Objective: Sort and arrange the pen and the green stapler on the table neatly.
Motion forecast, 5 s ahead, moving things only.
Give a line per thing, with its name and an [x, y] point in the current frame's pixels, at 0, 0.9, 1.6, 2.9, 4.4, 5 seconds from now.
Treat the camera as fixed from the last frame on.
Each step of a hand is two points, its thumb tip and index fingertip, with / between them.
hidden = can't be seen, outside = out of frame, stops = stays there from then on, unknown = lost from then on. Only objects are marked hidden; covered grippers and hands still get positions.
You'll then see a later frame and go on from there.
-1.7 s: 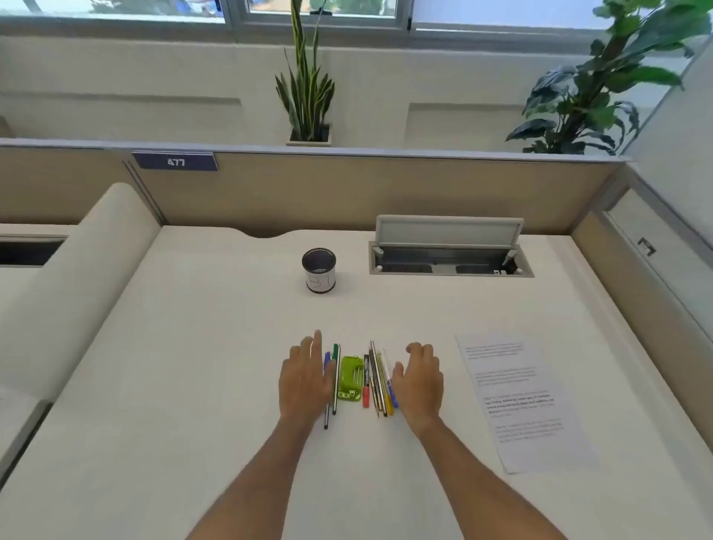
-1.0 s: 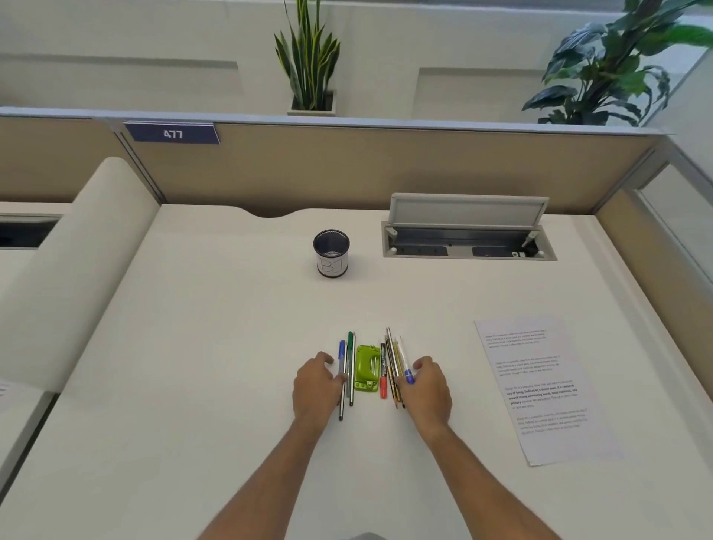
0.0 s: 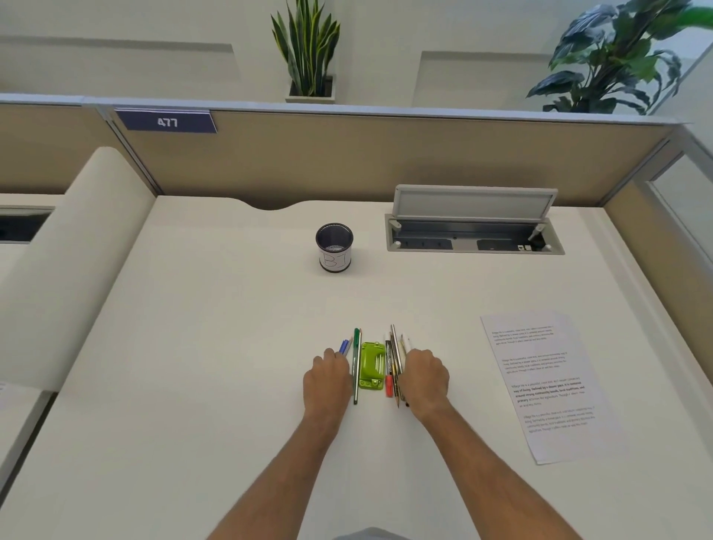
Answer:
blue pen and pencil bunch: [343, 351] [317, 351] [186, 366] [191, 381] stops
blue marker and yellow pencil bunch: [405, 346] [379, 358] [214, 374] [205, 376] stops
green pen and pencil bunch: [356, 365] [356, 365] [356, 365] [356, 365] [354, 343] [356, 346]
red marker and dark pencil bunch: [389, 370] [389, 370] [389, 370] [389, 370] [389, 348] [391, 352]
left hand: [334, 369]/[339, 366] [317, 372]/[318, 377] [180, 385]/[182, 388] [272, 364]/[268, 364] [338, 366]/[346, 367] [339, 369]/[344, 373]
right hand: [419, 372]/[413, 368] [377, 367]/[387, 375] [210, 385]/[221, 383] [398, 378]/[394, 385] [396, 376]/[397, 367] [409, 378]/[404, 374]

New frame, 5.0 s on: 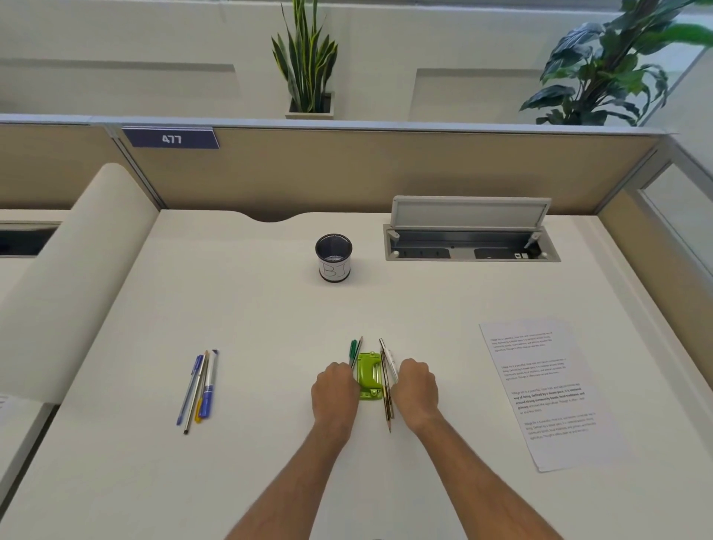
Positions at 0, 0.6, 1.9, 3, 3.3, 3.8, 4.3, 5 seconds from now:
green pen and pencil bunch: [355, 354] [331, 348] [187, 381] stops
red marker and dark pencil bunch: [390, 360] [389, 357] [219, 383] stops
long striped pencil: [385, 392] [385, 392] [385, 392] [388, 377] [391, 382] [392, 386] [327, 385] [182, 371]
short yellow pencil: [391, 401] [391, 401] [391, 401] [392, 394] [394, 395] [364, 397] [332, 400] [232, 388]
left hand: [339, 378]/[344, 382] [333, 372]/[333, 377] [169, 395]/[175, 394] [377, 424]/[389, 422] [380, 434]/[395, 432] [392, 432]/[402, 426] [316, 419]/[330, 408] [175, 402]/[180, 393]
right hand: [409, 386]/[403, 382] [388, 368]/[401, 370] [219, 383]/[229, 389] [392, 403]/[402, 406] [398, 409]/[403, 408] [399, 410]/[404, 405] [330, 408]/[344, 415] [226, 386]/[232, 388]

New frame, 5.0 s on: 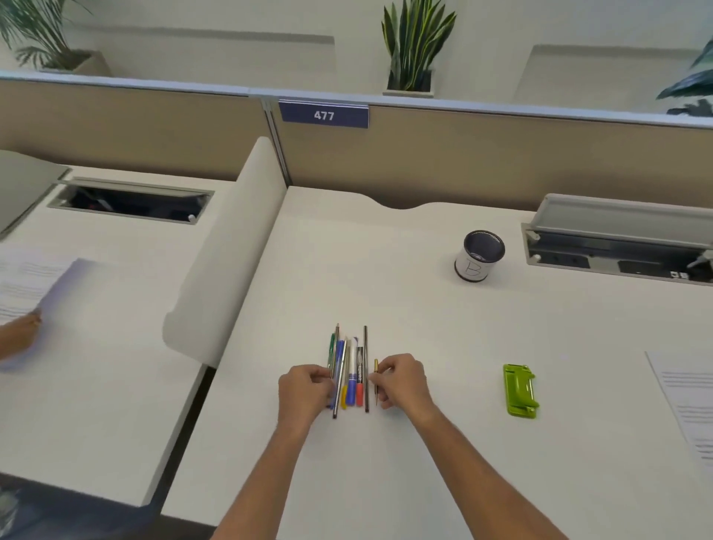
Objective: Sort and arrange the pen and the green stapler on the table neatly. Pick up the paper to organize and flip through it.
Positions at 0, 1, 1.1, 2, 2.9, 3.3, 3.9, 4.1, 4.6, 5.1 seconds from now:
stack of printed paper: [688, 412] [688, 412] [688, 412] [691, 438] [688, 442] [699, 445] [679, 447] [682, 451] outside outside
left hand: [327, 386]/[330, 378] [485, 417]/[488, 411] [523, 424]/[525, 424] outside/[694, 403] outside/[694, 401] outside/[674, 389] outside/[692, 402] outside/[684, 398] outside outside
right hand: [376, 378]/[381, 381] [486, 407]/[485, 429] [521, 413]/[520, 435] outside outside outside outside outside outside outside

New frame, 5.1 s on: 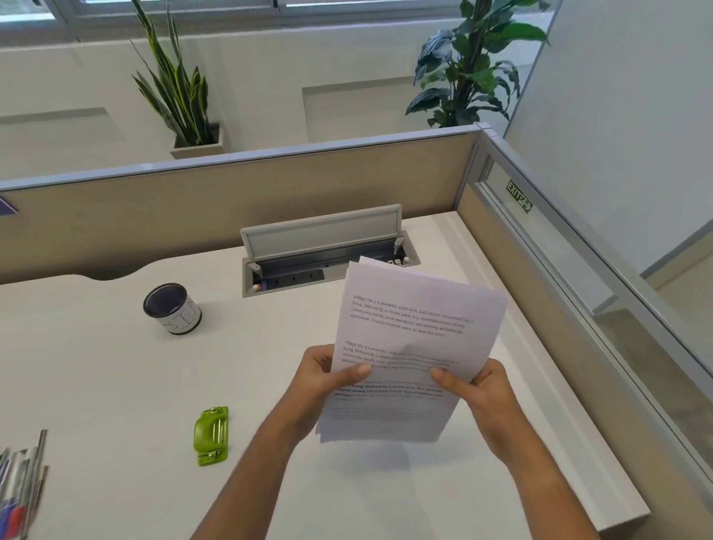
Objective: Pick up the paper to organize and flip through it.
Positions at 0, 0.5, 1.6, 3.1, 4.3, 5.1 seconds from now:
stack of printed paper: [407, 354] [412, 349] [419, 371] [417, 380] [402, 366] [415, 405]
left hand: [370, 362]/[375, 354] [371, 347]/[378, 356] [365, 384]/[364, 396] [362, 391]/[361, 377] [353, 388]/[349, 376] [347, 361]/[340, 327]
right hand: [435, 368]/[429, 349] [434, 359]/[437, 349] [439, 393]/[449, 380] [436, 402]/[444, 393] [439, 416]/[435, 401] [454, 386]/[446, 380]

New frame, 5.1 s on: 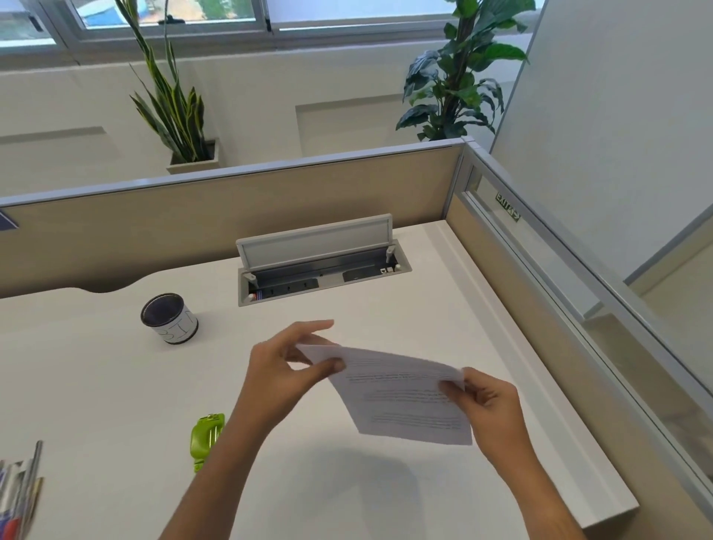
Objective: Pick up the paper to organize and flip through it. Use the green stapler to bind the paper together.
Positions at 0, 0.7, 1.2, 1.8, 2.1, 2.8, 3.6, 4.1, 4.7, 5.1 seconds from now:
stack of printed paper: [401, 393] [408, 395] [412, 388] [412, 391] [408, 390] [400, 413] [304, 415] [291, 436] [271, 439] [265, 435]
left hand: [339, 359]/[332, 327] [374, 394]/[380, 387] [375, 396]/[374, 387] [356, 377]/[367, 374] [340, 370]/[338, 353] [343, 405]/[346, 401] [245, 398]/[245, 394] [194, 451]/[188, 423] [198, 452]/[193, 420] [198, 450]/[194, 418]
right hand: [441, 381]/[434, 376] [423, 404]/[421, 395] [432, 405]/[431, 396] [465, 398]/[453, 360] [463, 390]/[453, 382] [445, 431]/[442, 420] [354, 398]/[338, 397] [332, 429]/[323, 419] [309, 433]/[303, 422] [300, 428]/[293, 418]

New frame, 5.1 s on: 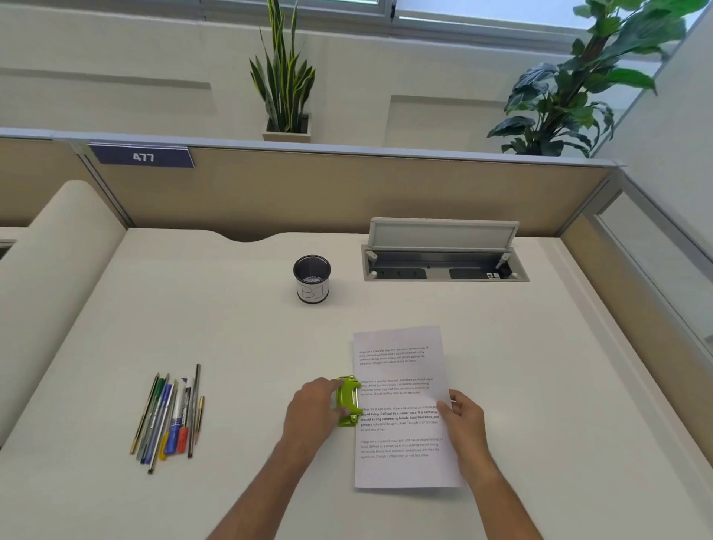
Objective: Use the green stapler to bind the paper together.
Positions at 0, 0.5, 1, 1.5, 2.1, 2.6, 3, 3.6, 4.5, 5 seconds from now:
green stapler: [349, 401] [349, 400] [346, 401] [346, 400] [346, 400] [346, 399] [347, 400] [353, 407] [369, 405] [369, 405]
stack of printed paper: [403, 406] [396, 407] [393, 408] [392, 408] [393, 409] [392, 408] [394, 408] [421, 399] [464, 369] [478, 374]
left hand: [348, 405]/[340, 376] [348, 405]/[341, 376] [344, 394]/[337, 380] [341, 402]/[325, 400] [339, 405]/[326, 398] [340, 404]/[325, 403] [339, 401]/[328, 400] [357, 381]/[348, 379] [433, 381]/[429, 380] [435, 384]/[435, 381]
right hand: [440, 408]/[434, 397] [430, 406]/[423, 395] [427, 406]/[422, 395] [426, 406]/[422, 396] [427, 407]/[423, 395] [428, 406]/[426, 395] [428, 407]/[423, 395] [462, 402]/[455, 392] [488, 385]/[491, 371] [500, 407]/[508, 387]

